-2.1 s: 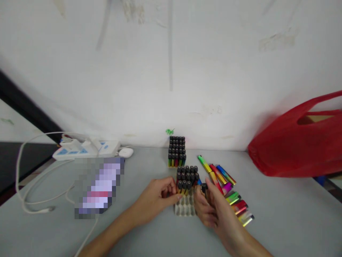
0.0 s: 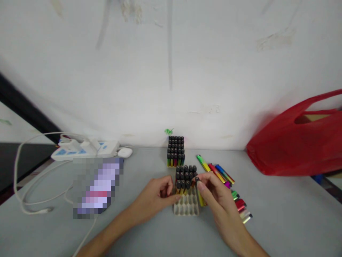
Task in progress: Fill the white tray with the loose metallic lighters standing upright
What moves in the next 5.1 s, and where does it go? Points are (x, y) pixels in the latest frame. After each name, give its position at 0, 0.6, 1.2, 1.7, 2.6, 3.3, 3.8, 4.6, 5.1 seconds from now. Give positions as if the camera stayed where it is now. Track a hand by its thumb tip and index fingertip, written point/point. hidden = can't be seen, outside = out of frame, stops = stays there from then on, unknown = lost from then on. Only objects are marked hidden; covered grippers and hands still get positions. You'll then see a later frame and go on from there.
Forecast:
dark and gold metallic lighter: (200, 193) (193, 187) stops
silver and gold metallic lighter: (246, 217) (246, 217) (246, 217) (246, 217) (246, 217) (238, 220) (228, 227) (222, 168) (211, 177)
right hand: (198, 183)/(194, 185) (196, 190)/(191, 186) (197, 191)/(191, 186) (196, 189)/(191, 184) (196, 188)/(192, 180) (240, 230)/(232, 220) (233, 233)/(227, 228) (226, 165)/(225, 160) (208, 177)/(207, 175)

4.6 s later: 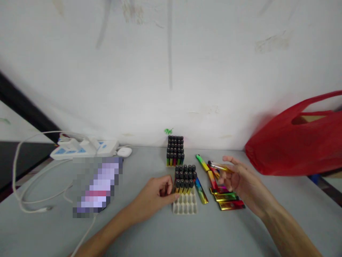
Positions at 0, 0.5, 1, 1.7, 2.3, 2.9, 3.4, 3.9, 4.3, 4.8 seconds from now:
silver and gold metallic lighter: (220, 168) (210, 176) (218, 178) (208, 186) (210, 186) (209, 183) (206, 183) (209, 187) stops
right hand: (224, 165)/(223, 160) (207, 176)/(205, 174) (217, 164)/(223, 189) (205, 175)/(214, 200) (205, 175)/(213, 199) (206, 171)/(211, 196) (204, 172)/(207, 194) (204, 177)/(213, 200) stops

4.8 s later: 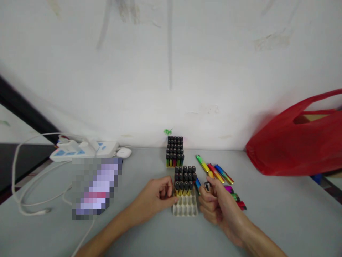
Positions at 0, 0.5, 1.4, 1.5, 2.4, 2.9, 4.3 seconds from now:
silver and gold metallic lighter: (208, 188) (208, 188) (209, 184) (209, 184) (197, 189) (196, 189) (195, 187)

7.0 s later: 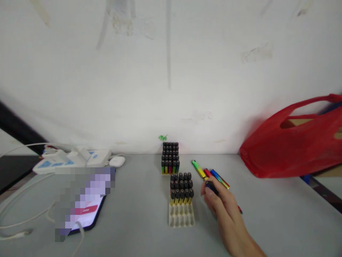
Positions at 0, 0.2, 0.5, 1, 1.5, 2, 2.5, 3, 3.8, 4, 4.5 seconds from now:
light blue and gold metallic lighter: (212, 188) (210, 193) (211, 191) (210, 193) (210, 194) (210, 194) (212, 193) (212, 197) (178, 216) (178, 215) (174, 206)
right hand: (207, 187)/(203, 190) (207, 177)/(202, 196) (207, 176)/(210, 203) (204, 180)/(211, 206) (204, 182)/(212, 206) (203, 181)/(210, 206) (204, 182)/(212, 205) (209, 182)/(200, 185) (179, 228)/(174, 215) (177, 228)/(175, 212) (182, 218)/(173, 201)

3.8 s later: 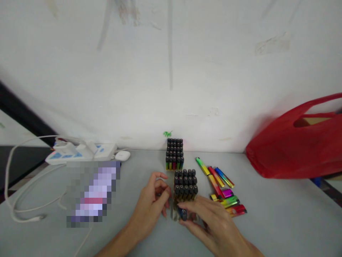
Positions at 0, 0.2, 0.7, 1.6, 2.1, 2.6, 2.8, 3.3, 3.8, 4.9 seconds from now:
light blue and gold metallic lighter: (181, 211) (181, 211) (177, 201) stops
dark blue and gold metallic lighter: (224, 177) (224, 177) (224, 177) (224, 176) (227, 173) (220, 182) (214, 190) (209, 194) (210, 196) (209, 197)
right hand: (182, 223)/(178, 210) (181, 223)/(178, 207) (186, 214)/(177, 197) (223, 175)/(222, 171) (222, 171)/(221, 173) (219, 167)/(220, 192) (211, 173)/(216, 202) (204, 180)/(211, 208) (202, 184)/(211, 207) (201, 185)/(209, 210)

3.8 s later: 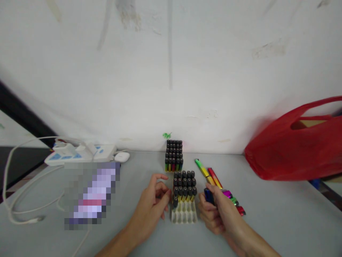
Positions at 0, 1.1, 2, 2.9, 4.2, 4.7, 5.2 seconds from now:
dark blue and gold metallic lighter: (209, 198) (208, 199) (210, 193) (189, 210) (183, 203) stops
right hand: (201, 186)/(210, 209) (201, 186)/(209, 211) (212, 188)/(202, 185) (194, 214)/(186, 204) (191, 207)/(184, 200) (192, 212)/(181, 205) (191, 217)/(181, 213)

